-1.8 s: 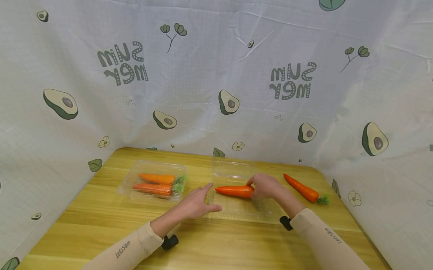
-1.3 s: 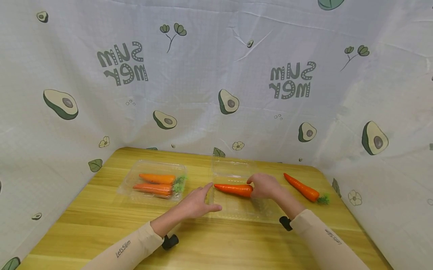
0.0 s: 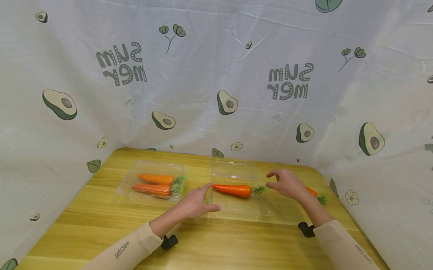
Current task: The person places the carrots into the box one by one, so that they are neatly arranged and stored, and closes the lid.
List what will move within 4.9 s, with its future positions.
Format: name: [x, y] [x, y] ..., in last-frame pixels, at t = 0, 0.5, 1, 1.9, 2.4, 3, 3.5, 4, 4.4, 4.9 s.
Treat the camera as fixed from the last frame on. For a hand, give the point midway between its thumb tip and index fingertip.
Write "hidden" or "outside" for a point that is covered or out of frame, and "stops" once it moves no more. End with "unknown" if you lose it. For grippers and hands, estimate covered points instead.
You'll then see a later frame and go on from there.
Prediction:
orange carrot with green top: [311, 192] [311, 192] [311, 192] [311, 192] [311, 192] [311, 192] [300, 187] [301, 188] stops
right hand: [275, 182] [287, 180] [297, 182] [311, 184] [315, 187] [318, 190] [320, 192] [321, 195] stops

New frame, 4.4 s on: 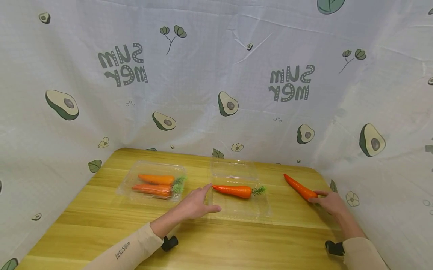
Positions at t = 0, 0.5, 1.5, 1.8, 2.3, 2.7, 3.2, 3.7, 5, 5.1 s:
orange carrot with green top: [302, 190] [303, 191] [301, 188] [299, 187] [295, 185] [292, 184] [286, 179] [279, 179] [260, 184] [258, 184]
right hand: [322, 197] [322, 197] [321, 194] [319, 193] [315, 190] [313, 189] [307, 185] [299, 183] [279, 187] [278, 187]

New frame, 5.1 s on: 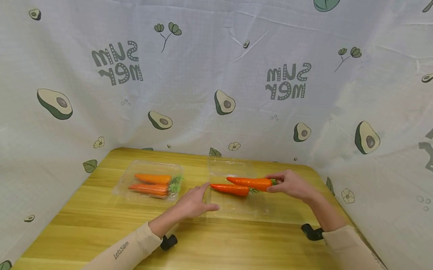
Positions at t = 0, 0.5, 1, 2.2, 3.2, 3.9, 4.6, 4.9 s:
orange carrot with green top: [254, 183] [246, 186] [239, 189] [235, 196] [235, 198] stops
right hand: [274, 185] [266, 188] [259, 190] [255, 199] [255, 201] [256, 188] [266, 178] [267, 177]

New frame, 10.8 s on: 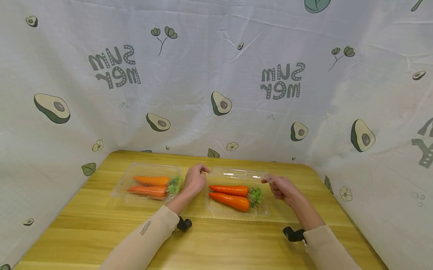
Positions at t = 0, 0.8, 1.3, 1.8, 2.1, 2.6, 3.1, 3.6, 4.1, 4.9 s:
left hand: [213, 174] [217, 174] [217, 182] [217, 192] [216, 197] [218, 210] stops
right hand: [272, 180] [273, 185] [274, 187] [274, 194] [274, 196] [273, 206] [274, 212] [271, 210] stops

